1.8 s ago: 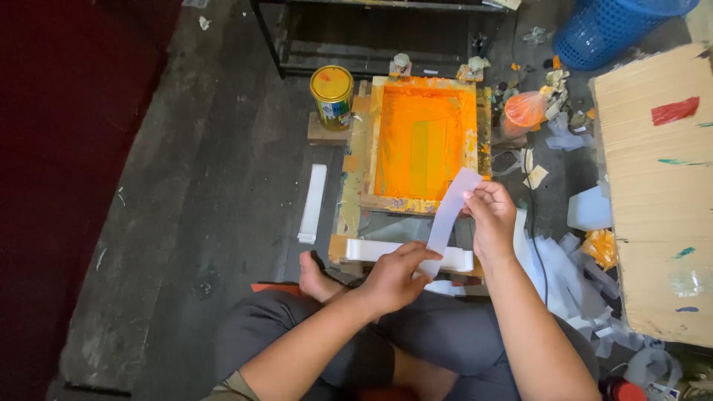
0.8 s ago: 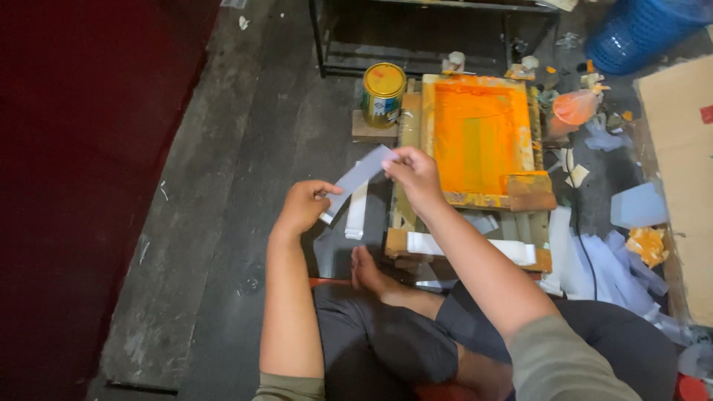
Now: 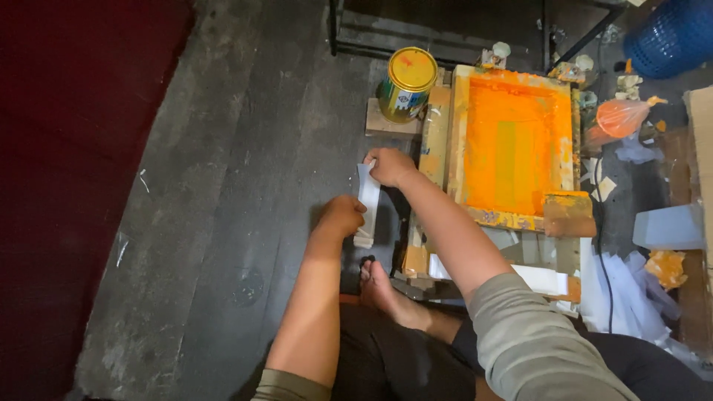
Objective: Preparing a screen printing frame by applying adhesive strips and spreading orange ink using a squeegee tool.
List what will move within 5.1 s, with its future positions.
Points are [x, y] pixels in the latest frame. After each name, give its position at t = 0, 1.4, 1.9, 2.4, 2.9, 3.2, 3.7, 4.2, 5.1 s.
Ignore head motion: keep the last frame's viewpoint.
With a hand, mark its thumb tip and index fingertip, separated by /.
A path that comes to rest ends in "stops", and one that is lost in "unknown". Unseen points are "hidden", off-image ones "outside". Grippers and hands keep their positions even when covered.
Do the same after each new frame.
left hand: [356, 221]/[363, 212] [365, 227]/[365, 217] [380, 232]/[373, 211] [384, 239]/[379, 218] [382, 236]/[377, 216] [385, 237]/[378, 225] [380, 246]/[369, 257] [382, 241]/[367, 249] [377, 237]/[362, 237]
right hand: [373, 172]/[369, 165] [379, 166]/[383, 164] [365, 171]/[370, 153] [364, 174]/[368, 161] [363, 174]/[370, 162] [363, 175]/[370, 161] [364, 174]/[369, 161] [363, 174]/[369, 158] [361, 171]/[369, 148]

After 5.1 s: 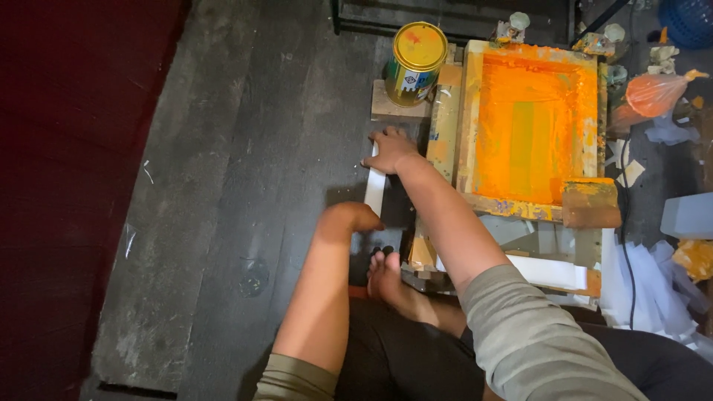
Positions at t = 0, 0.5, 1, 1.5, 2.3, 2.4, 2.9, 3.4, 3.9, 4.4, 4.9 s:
translucent white plastic strip: [375, 188] [374, 185] [376, 183] [373, 184] [375, 186] [375, 187] [398, 196] stops
left hand: [381, 229]/[366, 229] [390, 234]/[368, 207] [384, 231]/[363, 196] [390, 229]/[368, 196] [394, 228]/[369, 189] [392, 225]/[369, 185] [411, 210]/[378, 177] [486, 259]/[476, 199] [502, 290]/[504, 235] [500, 288]/[504, 240] [479, 275]/[480, 245]
right hand: [363, 160]/[372, 135] [365, 154]/[370, 129] [367, 172]/[369, 147] [376, 174]/[369, 148] [364, 162]/[368, 130] [363, 159]/[368, 125] [417, 200]/[413, 154] [560, 279]/[589, 232] [580, 275]/[610, 224] [538, 288]/[531, 247] [528, 283]/[518, 250]

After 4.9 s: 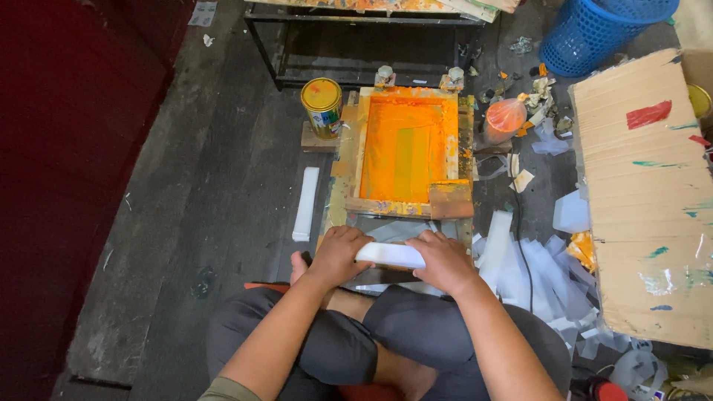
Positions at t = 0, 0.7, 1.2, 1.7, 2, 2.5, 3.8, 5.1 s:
translucent white plastic strip: [390, 253] [392, 254] [392, 255] [392, 253] [392, 252] [392, 253] [396, 227] [432, 245]
left hand: [372, 265]/[372, 240] [372, 264]/[372, 243] [373, 266]/[373, 243] [378, 266]/[377, 243] [378, 266]/[377, 243] [378, 265]/[377, 242] [358, 228]/[357, 216] [379, 231]/[386, 236]
right hand: [417, 273]/[410, 245] [419, 266]/[408, 245] [421, 267]/[411, 248] [410, 267]/[408, 248] [408, 265]/[405, 247] [409, 266]/[405, 246] [427, 239]/[432, 209] [390, 237]/[383, 222]

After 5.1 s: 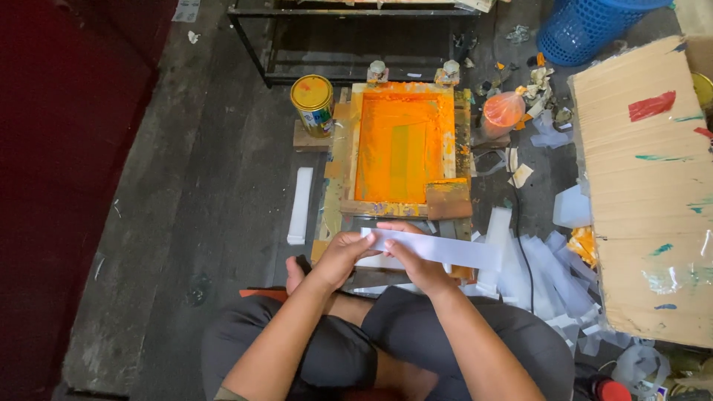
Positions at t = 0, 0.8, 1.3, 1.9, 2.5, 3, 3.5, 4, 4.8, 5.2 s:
translucent white plastic strip: [430, 247] [421, 243] [387, 219] [383, 218] [363, 222] [349, 249] [342, 240] [388, 224] [391, 218] [393, 214]
left hand: [375, 235]/[383, 240] [366, 231]/[371, 234] [336, 216]/[344, 218] [331, 213]/[340, 217] [333, 226]/[361, 204] [381, 251]/[382, 241] [378, 229]/[362, 236] [349, 215]/[349, 218] [343, 214]/[342, 214] [340, 216]/[340, 211]
right hand: [386, 243]/[379, 226] [399, 237]/[389, 226] [436, 220]/[428, 210] [442, 215]/[439, 206] [420, 224]/[416, 214] [381, 250]/[377, 240] [403, 239]/[398, 228] [448, 222]/[444, 214] [451, 222]/[449, 215] [451, 223]/[448, 218]

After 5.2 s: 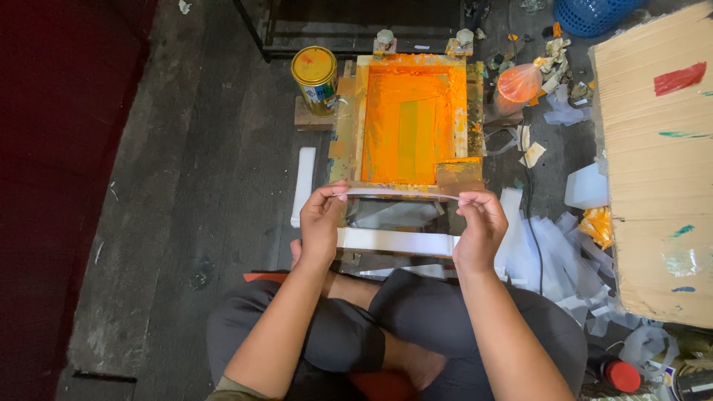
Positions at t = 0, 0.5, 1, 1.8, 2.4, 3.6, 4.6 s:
translucent white plastic strip: [401, 193] [402, 190] [404, 191] [404, 197] [417, 204] [448, 226] [378, 211]
left hand: [344, 194]/[345, 189] [340, 196]/[342, 193] [338, 203]/[342, 185] [345, 196]/[342, 184] [353, 201]/[350, 186] [386, 231]/[393, 218] [313, 193]/[319, 195]
right hand: [462, 202]/[460, 197] [462, 194]/[461, 197] [471, 202]/[469, 199] [451, 199]/[462, 179] [447, 213]/[445, 177] [410, 226]/[404, 209] [414, 221]/[409, 202]

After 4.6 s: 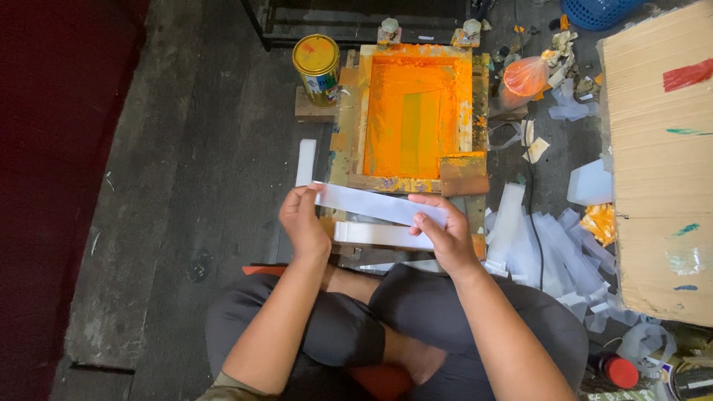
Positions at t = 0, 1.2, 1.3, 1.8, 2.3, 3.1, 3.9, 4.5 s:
translucent white plastic strip: [380, 206] [365, 197] [365, 197] [360, 202] [354, 220] [351, 207] [391, 192] [393, 189]
left hand: [314, 187]/[320, 189] [311, 179]/[300, 177] [310, 180]/[294, 177] [332, 198]/[356, 170] [396, 227]/[404, 215] [369, 203]/[364, 207] [330, 180]/[343, 183] [335, 184]/[335, 181]
right hand: [416, 216]/[412, 198] [423, 206]/[416, 192] [425, 205]/[418, 191] [425, 206]/[417, 194] [395, 230]/[388, 213] [414, 219]/[407, 205] [452, 198]/[449, 187] [453, 200]/[450, 188]

